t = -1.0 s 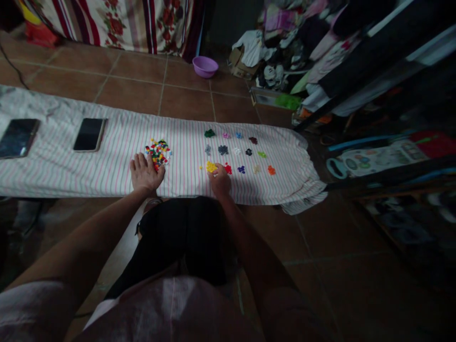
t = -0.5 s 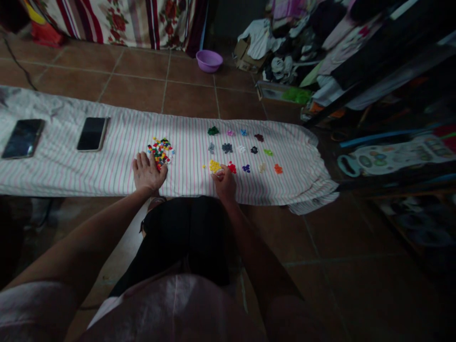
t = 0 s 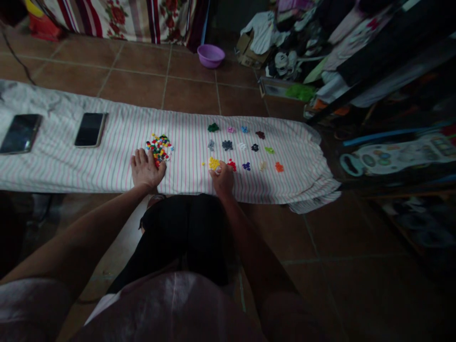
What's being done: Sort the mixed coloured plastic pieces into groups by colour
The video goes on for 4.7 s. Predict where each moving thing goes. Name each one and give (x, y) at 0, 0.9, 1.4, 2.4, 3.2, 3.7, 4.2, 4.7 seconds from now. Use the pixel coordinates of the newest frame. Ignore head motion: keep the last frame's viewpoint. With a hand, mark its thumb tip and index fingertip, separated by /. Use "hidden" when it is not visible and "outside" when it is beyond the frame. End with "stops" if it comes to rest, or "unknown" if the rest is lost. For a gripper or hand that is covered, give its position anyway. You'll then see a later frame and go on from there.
right hand: (212, 170)/(217, 162) (214, 169)/(220, 159) (179, 164)/(176, 155) (167, 157)/(162, 149) (166, 156)/(164, 152) stops

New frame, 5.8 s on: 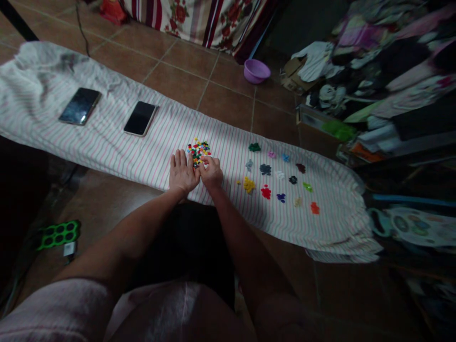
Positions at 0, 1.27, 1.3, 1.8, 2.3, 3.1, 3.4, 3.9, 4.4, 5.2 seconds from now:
pinch of yellow plastic pieces: (204, 164) (213, 166) (214, 167) (231, 181) (239, 185) (250, 191) (253, 190) (253, 188) (252, 187) (249, 186)
right hand: (203, 164)/(202, 160) (212, 163)/(210, 160) (212, 163)/(210, 161) (232, 183)/(229, 179) unknown

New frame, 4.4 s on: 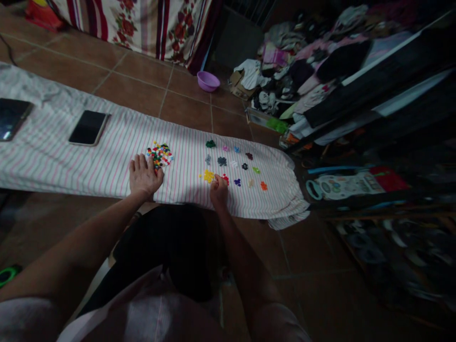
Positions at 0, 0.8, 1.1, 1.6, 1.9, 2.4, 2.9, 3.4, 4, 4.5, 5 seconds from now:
left hand: (162, 170)/(153, 155) (161, 172)/(149, 159) (160, 177)/(148, 164) (168, 173)/(156, 154) (170, 169)/(161, 149) (172, 162)/(166, 143) (168, 158)/(164, 143) (167, 158)/(163, 142) (161, 156)/(162, 149) (157, 173)/(153, 160) (151, 166)/(150, 156)
right hand: (216, 183)/(214, 175) (220, 183)/(218, 178) (203, 184)/(202, 178) (181, 169)/(180, 164) (180, 162)/(177, 155) (169, 145)/(166, 143) (169, 145)/(162, 142) (167, 142)/(163, 139) (179, 150)/(176, 146) (173, 169)/(166, 159) (172, 170)/(163, 160)

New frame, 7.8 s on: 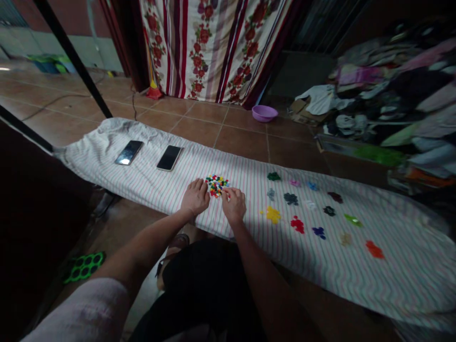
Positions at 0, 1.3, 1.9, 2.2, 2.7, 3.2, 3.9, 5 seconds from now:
pinch of yellow plastic pieces: (225, 193) (229, 182) (243, 200) (261, 211) (281, 209) (272, 213) (271, 217) hidden
right hand: (225, 193)/(222, 191) (231, 182)/(230, 181) (241, 199)/(239, 200) (262, 212)/(257, 210) (284, 213)/(277, 206) (276, 213)/(268, 208) (278, 213)/(271, 205) (264, 210)/(258, 208)

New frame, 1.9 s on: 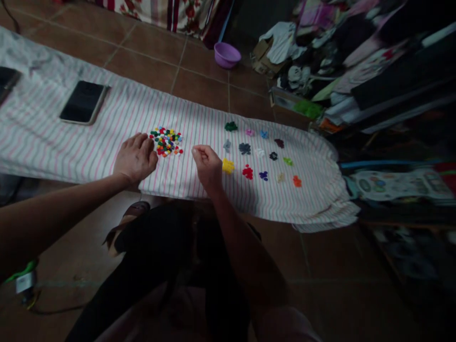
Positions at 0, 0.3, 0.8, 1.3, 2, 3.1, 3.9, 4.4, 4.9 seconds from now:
pinch of yellow plastic pieces: (197, 151) (217, 161) (237, 157) (228, 162) (227, 166) hidden hidden hidden hidden
right hand: (194, 150)/(192, 152) (217, 162)/(212, 161) (240, 160)/(234, 154) (232, 162)/(225, 158) (234, 162)/(228, 155) (221, 161)/(215, 160) (228, 151)/(222, 147) (181, 142)/(174, 139) (189, 140)/(181, 136)

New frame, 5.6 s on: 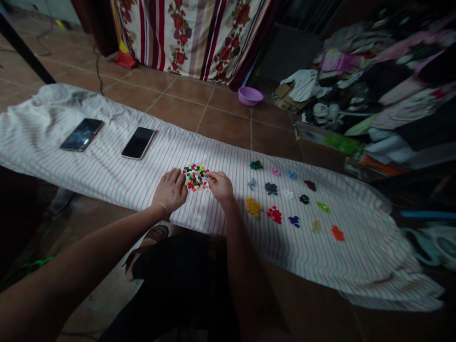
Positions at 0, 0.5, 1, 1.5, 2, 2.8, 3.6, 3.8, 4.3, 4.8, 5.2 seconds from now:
small beige plastic piece: hidden hidden hidden (208, 174) (213, 174) (251, 181) (266, 189) (271, 194) (309, 209) (324, 229) (319, 226)
right hand: (210, 180)/(204, 176) (206, 179)/(201, 176) (206, 177)/(203, 176) (207, 175)/(205, 174) (213, 171)/(216, 172) (253, 181)/(252, 181) (270, 187)/(268, 188) (276, 189)/(275, 190) (316, 206)/(315, 206) (328, 233)/(323, 225) (322, 230)/(317, 222)

